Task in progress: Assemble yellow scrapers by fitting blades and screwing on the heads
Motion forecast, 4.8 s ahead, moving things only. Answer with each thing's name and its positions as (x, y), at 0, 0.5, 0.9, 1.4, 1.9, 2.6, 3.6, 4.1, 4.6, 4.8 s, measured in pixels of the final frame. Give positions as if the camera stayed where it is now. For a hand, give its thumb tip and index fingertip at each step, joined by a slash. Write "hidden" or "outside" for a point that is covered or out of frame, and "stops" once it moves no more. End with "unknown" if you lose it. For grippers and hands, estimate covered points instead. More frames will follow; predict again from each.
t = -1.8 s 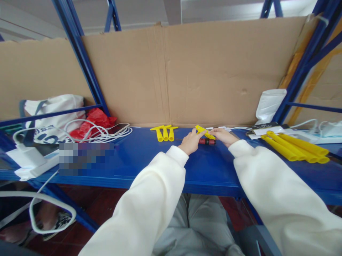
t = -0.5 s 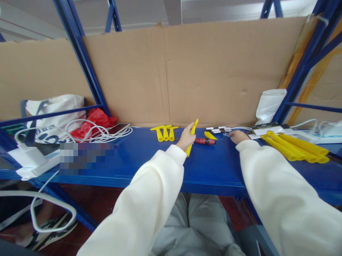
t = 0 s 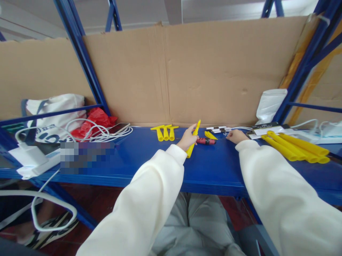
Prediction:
yellow T-shaped scraper: (193, 139) (195, 140) (195, 141) (195, 147) (197, 146) (196, 146) (191, 140) (190, 142) stops
red and black screwdriver: (204, 142) (204, 142) (204, 142) (204, 142) (204, 142) (204, 142) (204, 141) (214, 126) (219, 121) (221, 120)
left hand: (198, 138)/(197, 124) (200, 139)/(199, 124) (201, 140)/(200, 125) (203, 144)/(203, 128) (206, 141)/(206, 128) (206, 142)/(208, 128) (195, 134)/(190, 126) (193, 136)/(193, 129) (195, 138)/(195, 131) (197, 137)/(195, 130)
right hand: (227, 137)/(227, 139) (226, 138)/(224, 139) (226, 138)/(224, 139) (218, 131)/(217, 130) (207, 129)/(209, 127) (206, 129)/(208, 129) (207, 146)/(212, 144) (216, 117)/(220, 124) unknown

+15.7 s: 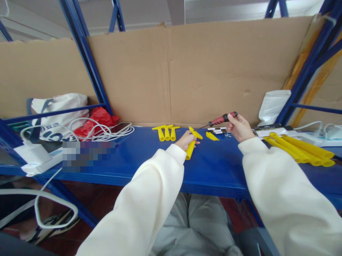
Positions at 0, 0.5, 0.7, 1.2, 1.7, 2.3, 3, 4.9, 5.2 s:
red and black screwdriver: (221, 119) (223, 120) (224, 121) (223, 126) (212, 132) (208, 141) stops
left hand: (196, 140)/(195, 132) (196, 140)/(196, 132) (197, 140)/(196, 131) (194, 136)/(189, 127) (193, 137)/(193, 129) (193, 137)/(196, 135) (191, 133)/(193, 131) (188, 131)/(192, 130) (188, 131)/(192, 130)
right hand: (226, 114)/(231, 118) (227, 111)/(235, 119) (229, 111)/(238, 119) (231, 113)/(240, 121) (214, 127)/(221, 130) (214, 142)/(217, 140) (223, 130)/(222, 135) unknown

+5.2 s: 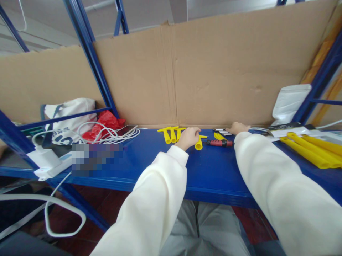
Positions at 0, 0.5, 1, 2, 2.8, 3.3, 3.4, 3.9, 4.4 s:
yellow T-shaped scraper: (199, 142) (199, 142) (200, 144) (195, 133) (187, 130) (188, 128) (188, 127) (186, 123) (188, 123)
black and white card sleeve: hidden (222, 117) (227, 117) (223, 118) (208, 128) (207, 130) (206, 130) (203, 131) (202, 130)
left hand: (196, 132)/(201, 131) (196, 132)/(200, 131) (201, 137)/(196, 137) (198, 131)/(194, 124) (190, 124)/(187, 118) unknown
right hand: (225, 129)/(231, 129) (227, 116)/(232, 115) (229, 118)/(237, 109) (229, 121)/(231, 122) (215, 127)/(218, 129) (214, 129)/(216, 131) (214, 130)/(215, 132) (211, 132)/(210, 132) (210, 131)/(209, 131)

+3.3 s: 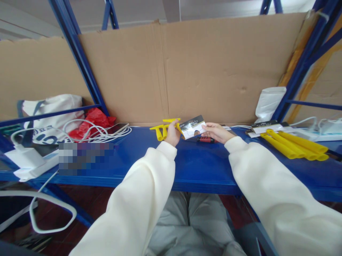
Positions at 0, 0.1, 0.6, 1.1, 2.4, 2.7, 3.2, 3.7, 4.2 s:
yellow T-shaped scraper: (176, 125) (176, 124) (174, 121) (176, 121) (198, 133) (201, 137) (206, 140) (204, 139) (207, 146)
black and white card sleeve: (193, 127) (192, 127) (189, 128) (188, 127) (194, 120) (195, 119) (195, 123) (192, 124) (189, 129)
right hand: (199, 126)/(201, 128) (199, 127)/(200, 128) (196, 128)/(196, 128) (196, 128)/(195, 128) (200, 119)/(201, 122) (202, 119)/(203, 121) (202, 123)/(202, 122) (196, 131)/(198, 126) (196, 140)/(190, 135)

